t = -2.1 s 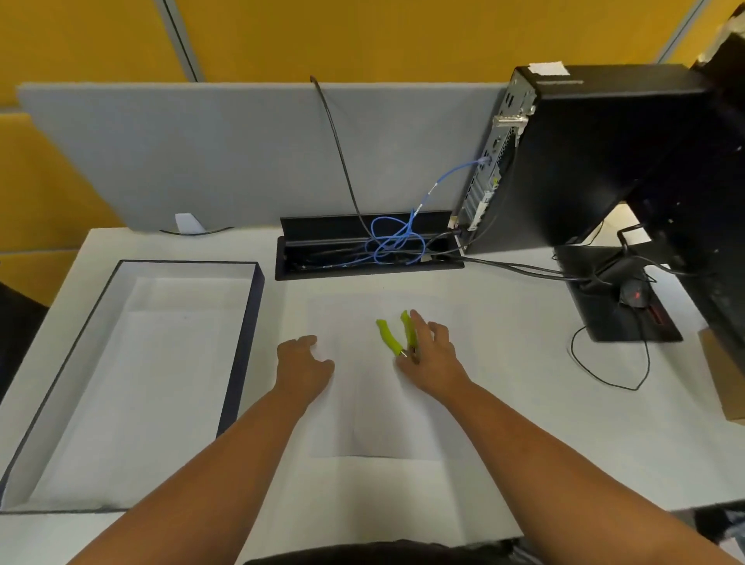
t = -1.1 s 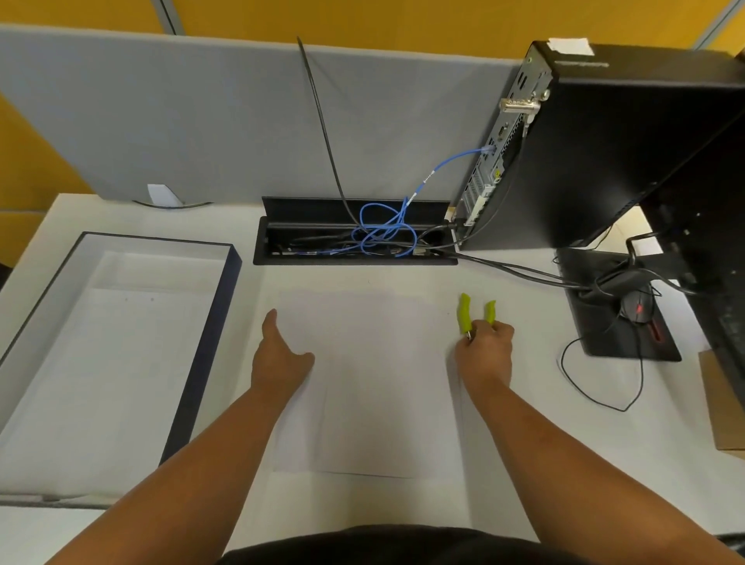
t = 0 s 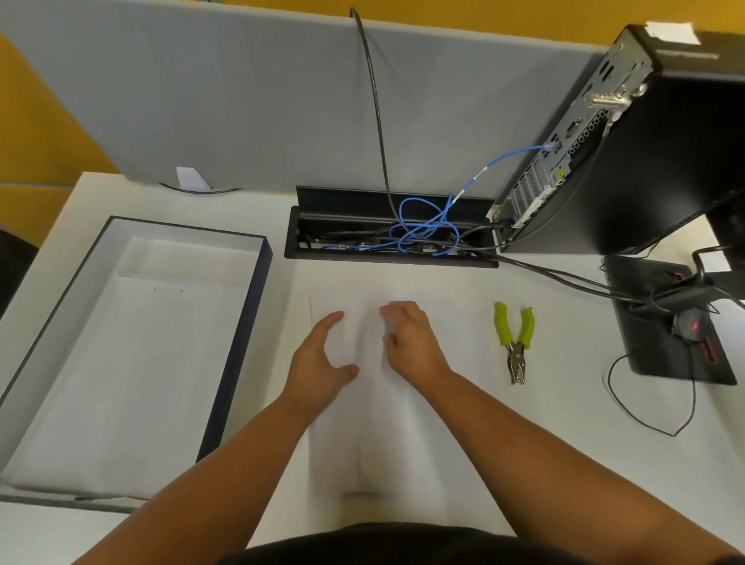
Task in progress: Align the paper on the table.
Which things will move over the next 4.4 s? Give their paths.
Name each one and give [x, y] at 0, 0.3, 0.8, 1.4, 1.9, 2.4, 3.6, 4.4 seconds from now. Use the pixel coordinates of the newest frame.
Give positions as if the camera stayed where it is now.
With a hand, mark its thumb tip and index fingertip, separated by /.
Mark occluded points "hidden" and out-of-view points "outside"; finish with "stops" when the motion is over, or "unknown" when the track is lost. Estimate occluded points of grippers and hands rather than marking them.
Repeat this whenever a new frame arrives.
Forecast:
left hand: [362, 363]/[337, 312] [355, 367]/[334, 312] [351, 349]/[347, 330] [335, 333]/[323, 300] [330, 325]/[337, 327] [339, 324]/[339, 315] [340, 315]/[345, 315] [334, 317]/[323, 303]
right hand: [393, 336]/[385, 310] [387, 323]/[377, 298] [378, 297]/[368, 289] [373, 299]/[371, 301] [373, 293]/[369, 293] [372, 296]/[369, 297] [365, 294]/[352, 289] [368, 297]/[363, 299]

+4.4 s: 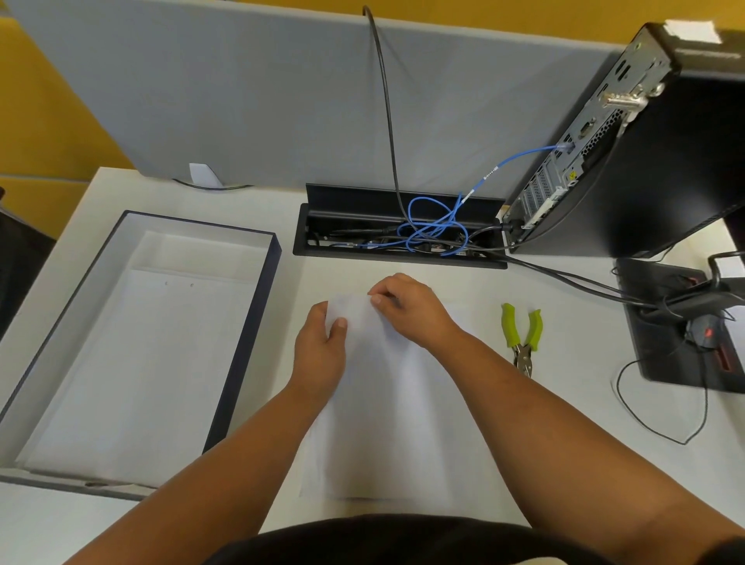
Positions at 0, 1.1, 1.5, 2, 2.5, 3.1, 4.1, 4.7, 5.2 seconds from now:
white paper sheets: [392, 394] [379, 391] [380, 392] [383, 396] [383, 396] [384, 405] [392, 409] [397, 411] [401, 415]
left hand: [340, 314]/[330, 300] [334, 313]/[319, 278] [336, 312]/[323, 280] [338, 311]/[325, 295] [340, 309]/[326, 294] [348, 318]/[338, 304] [348, 313]/[345, 308] [350, 318]/[350, 305] [329, 308]/[343, 309]
right hand: [375, 295]/[369, 297] [427, 302]/[420, 293] [429, 303]/[418, 295] [425, 299]/[414, 295] [427, 303]/[420, 288] [402, 317]/[393, 299] [399, 317]/[394, 319] stops

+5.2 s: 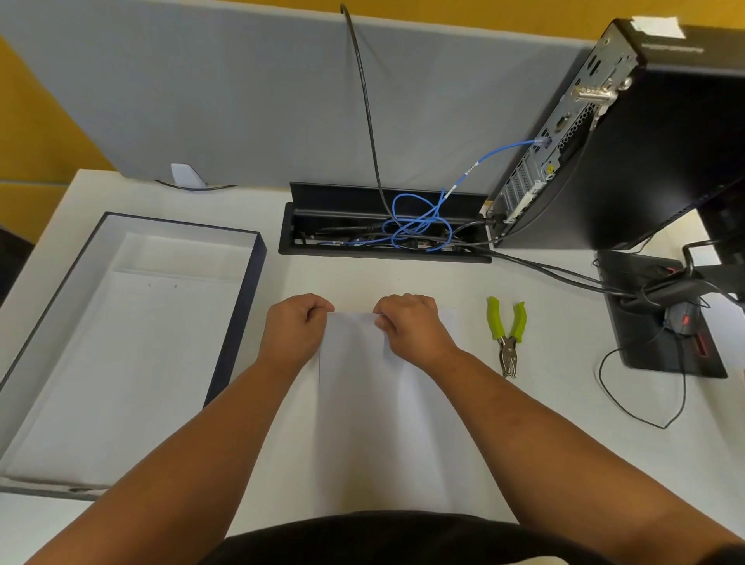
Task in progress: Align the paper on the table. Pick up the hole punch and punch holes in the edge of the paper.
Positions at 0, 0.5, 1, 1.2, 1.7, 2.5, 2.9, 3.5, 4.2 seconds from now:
green-handled hole punch: [506, 337] [506, 337] [506, 337] [506, 337] [506, 337] [503, 319] [443, 298] [432, 289] [411, 290]
left hand: [315, 305]/[329, 306] [325, 310]/[324, 313] [335, 313]/[332, 311] [339, 324]/[334, 312] [341, 326]/[339, 315] stops
right hand: [383, 315]/[379, 319] [411, 308]/[407, 311] [439, 314]/[428, 310] [442, 318]/[432, 313] [447, 323]/[438, 318] [489, 332]/[495, 303] [450, 292]/[441, 274] [444, 281]/[445, 256] [420, 261]/[416, 256]

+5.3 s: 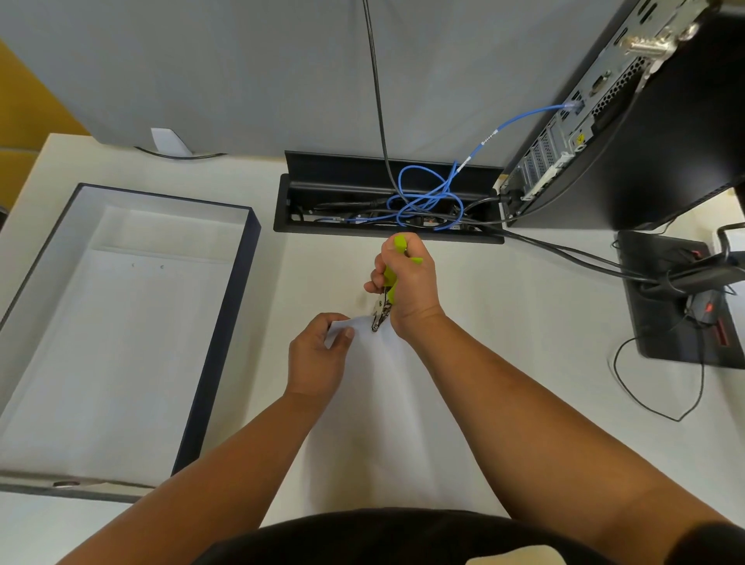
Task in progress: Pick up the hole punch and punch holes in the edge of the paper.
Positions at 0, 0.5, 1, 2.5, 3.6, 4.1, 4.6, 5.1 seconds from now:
green-handled hole punch: [390, 287] [387, 291] [385, 288] [385, 287] [409, 290] [407, 288] [405, 284] [406, 281]
left hand: [348, 326]/[349, 322] [347, 327]/[347, 324] [355, 325]/[350, 315] [371, 323]/[361, 317] [369, 327]/[362, 320] [369, 326]/[362, 319] [366, 323]/[360, 292] [394, 320]/[388, 320]
right hand: [384, 250]/[385, 255] [382, 254]/[382, 254] [378, 258]/[378, 256] [378, 246]/[381, 242] [402, 250]/[396, 247] [399, 259]/[397, 257] [392, 257]/[393, 261] [394, 254]/[392, 262]

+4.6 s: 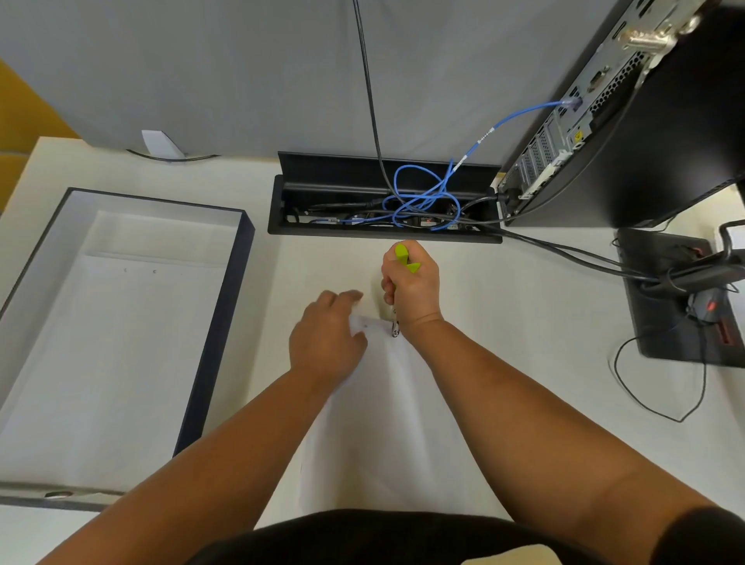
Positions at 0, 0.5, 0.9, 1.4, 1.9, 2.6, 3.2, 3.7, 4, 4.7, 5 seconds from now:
green-handled hole punch: [400, 287] [401, 284] [403, 284] [406, 291] [439, 291] [431, 289] [429, 286] [432, 289] [453, 290] [494, 316] [509, 326]
white paper sheets: [380, 414] [382, 408] [382, 408] [380, 411] [380, 412] [382, 412] [388, 408] [395, 410] [394, 412] [397, 422] [401, 422]
left hand: [362, 326]/[356, 295] [391, 322]/[385, 322] [390, 323]/[385, 324] [386, 322]/[384, 325] [387, 321]/[383, 326] [385, 320]/[384, 324] [423, 325]/[413, 326] [406, 325]/[411, 318] [406, 324]/[412, 321] [407, 325]/[410, 327] [401, 319]/[406, 321]
right hand: [387, 259]/[389, 263] [389, 256]/[387, 264] [390, 256]/[394, 264] [388, 263]/[402, 259] [428, 255]/[445, 241] [421, 263]/[423, 265] [417, 260]/[420, 267] [417, 257]/[433, 245] [437, 260]/[437, 247] [470, 291]/[482, 269] [448, 328]/[443, 324]

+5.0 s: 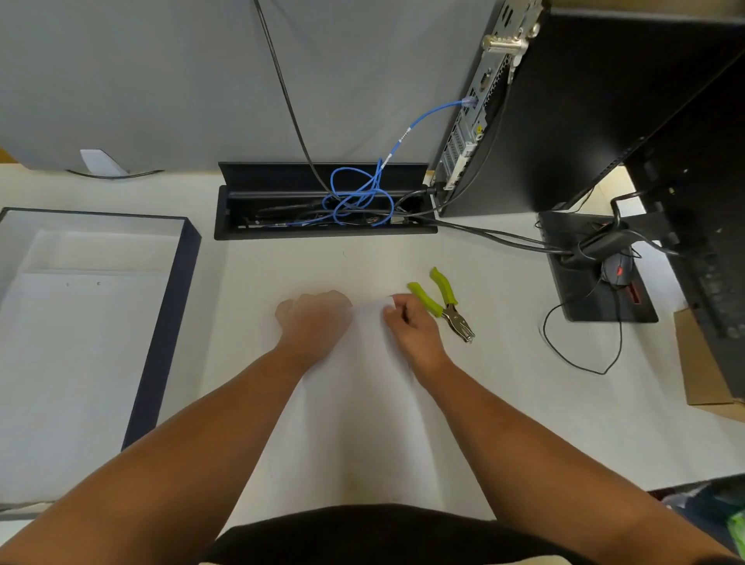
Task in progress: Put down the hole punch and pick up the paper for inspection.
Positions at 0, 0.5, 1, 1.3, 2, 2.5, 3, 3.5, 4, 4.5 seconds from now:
white paper sheets: [353, 402] [343, 410] [336, 392] [341, 357] [328, 261] [329, 272] [330, 268] [330, 274] [329, 286] [330, 316]
left hand: [346, 307]/[351, 308] [273, 318]/[273, 320] [270, 335]/[263, 330] [280, 328]/[281, 325] [253, 265]/[250, 268] [258, 277]/[256, 283] [258, 274]/[254, 278] [264, 279]/[262, 281] [256, 270]/[256, 270] [259, 281]/[257, 287]
right hand: [389, 309]/[385, 307] [397, 325]/[393, 326] [375, 340]/[373, 337] [390, 314]/[383, 297] [390, 258]/[392, 229] [391, 270]/[391, 247] [395, 262]/[396, 239] [383, 268]/[394, 241] [387, 257]/[392, 236] [386, 268]/[390, 255]

